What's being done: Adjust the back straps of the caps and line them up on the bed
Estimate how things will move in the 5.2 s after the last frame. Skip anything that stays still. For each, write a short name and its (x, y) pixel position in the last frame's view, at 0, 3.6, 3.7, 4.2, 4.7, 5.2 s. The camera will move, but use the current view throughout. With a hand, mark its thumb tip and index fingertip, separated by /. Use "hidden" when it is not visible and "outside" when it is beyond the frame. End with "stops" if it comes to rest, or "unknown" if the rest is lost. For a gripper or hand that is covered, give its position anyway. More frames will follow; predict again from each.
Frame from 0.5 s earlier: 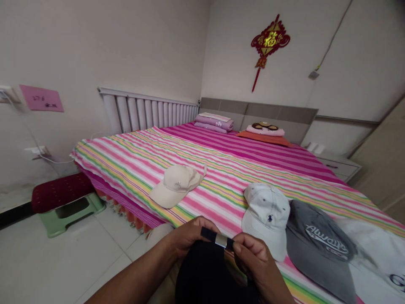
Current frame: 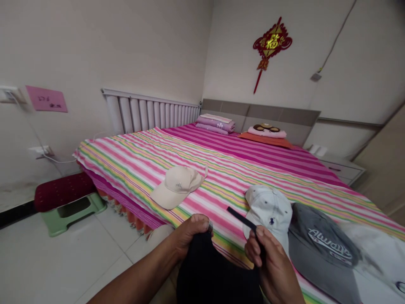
navy baseball cap: (212, 277) (177, 184) stops
white cap with small polo logo: (270, 214) (220, 248) (219, 260) (235, 295) (234, 295) (226, 288)
left hand: (209, 226)/(207, 232) (208, 213)/(212, 207) (216, 227)/(219, 221) (234, 250)/(233, 254) (227, 240)/(226, 244) (216, 232)/(218, 238)

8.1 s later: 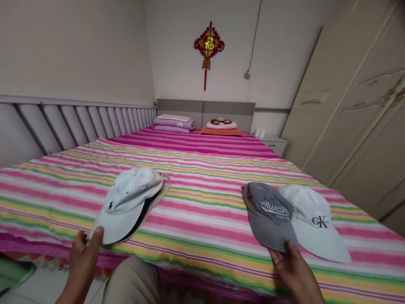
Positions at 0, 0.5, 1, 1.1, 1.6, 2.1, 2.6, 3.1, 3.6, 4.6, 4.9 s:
gray Always cap: (270, 214) (222, 236) (196, 290) (203, 302) outside outside outside outside outside outside outside
left hand: (103, 232)/(90, 231) (184, 233)/(198, 241) (176, 248)/(192, 246) (187, 267)/(204, 264) (199, 284)/(196, 279) (202, 282)/(197, 278) (202, 276)/(201, 280) (203, 279)/(202, 283) (202, 277)/(197, 279) stops
right hand: (282, 238)/(285, 235) (237, 265)/(233, 261) (235, 280)/(240, 295) (235, 269)/(233, 274) (210, 279)/(197, 267) (208, 284)/(201, 285) (213, 274)/(211, 282) (210, 267)/(208, 270) (211, 281)/(205, 281) (206, 265)/(199, 272) (207, 277)/(195, 266)

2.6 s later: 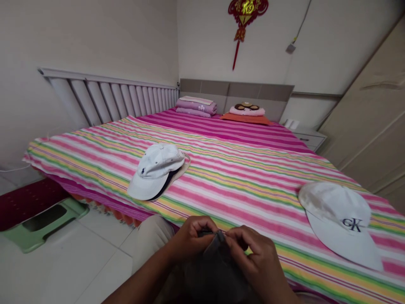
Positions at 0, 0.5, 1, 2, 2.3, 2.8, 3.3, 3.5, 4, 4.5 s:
gray Always cap: (212, 272) (213, 273) (210, 274) (211, 272) (208, 274) (210, 274) (212, 271) (211, 270) (229, 258) (225, 228)
left hand: (220, 236)/(218, 239) (220, 239)/(219, 242) (219, 237)/(214, 238) (219, 238)/(216, 239) (217, 238)/(212, 238) (210, 237)/(208, 237) (202, 219)/(201, 221) (206, 221)/(205, 221) (199, 260)/(206, 253) (188, 229)/(193, 222)
right hand: (231, 237)/(227, 242) (227, 231)/(225, 234) (228, 242)/(221, 241) (223, 230)/(216, 234) (223, 239)/(213, 229) (223, 235)/(226, 247) (226, 234)/(225, 239) (218, 249)/(213, 243) (247, 224)/(240, 211) (274, 203)/(273, 197)

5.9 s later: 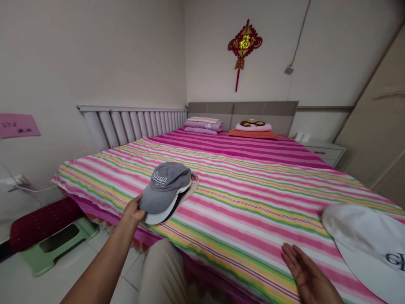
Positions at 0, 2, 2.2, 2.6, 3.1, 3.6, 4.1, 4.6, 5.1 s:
white CK cap: (370, 247) (245, 286) outside outside outside outside outside (245, 288) (233, 276)
left hand: (145, 196)/(147, 192) (203, 230)/(204, 221) (219, 247)/(220, 244) (213, 264)/(233, 265) (229, 262)/(232, 264) (226, 262)/(224, 257) (213, 240)/(216, 247) (208, 225)/(215, 220) (206, 238)/(212, 230)

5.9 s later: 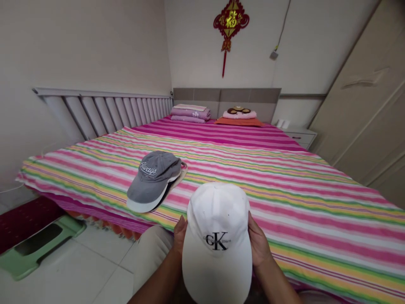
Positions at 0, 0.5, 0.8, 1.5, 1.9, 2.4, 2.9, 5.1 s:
white CK cap: (218, 238) (220, 243) (221, 244) (242, 238) (215, 199) (154, 170) (151, 174) (151, 175)
left hand: (186, 215)/(201, 216) (197, 215)/(212, 216) (202, 221)/(209, 220) (203, 245)/(218, 236) (184, 216)/(188, 200) (133, 184)/(135, 177) (128, 188)/(130, 182) unknown
right hand: (244, 212)/(231, 216) (265, 219)/(238, 219) (261, 221)/(236, 220) (265, 212)/(244, 212) (264, 211)/(244, 203) (260, 221)/(244, 214) (258, 222)/(244, 214) unknown

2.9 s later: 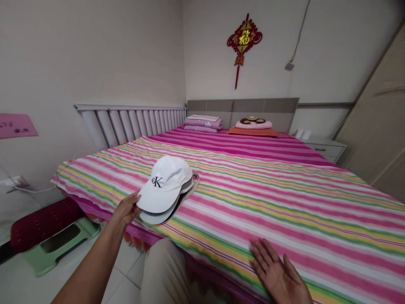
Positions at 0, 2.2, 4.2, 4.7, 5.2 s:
white CK cap: (165, 183) (164, 184) (165, 181) (197, 189) (224, 216)

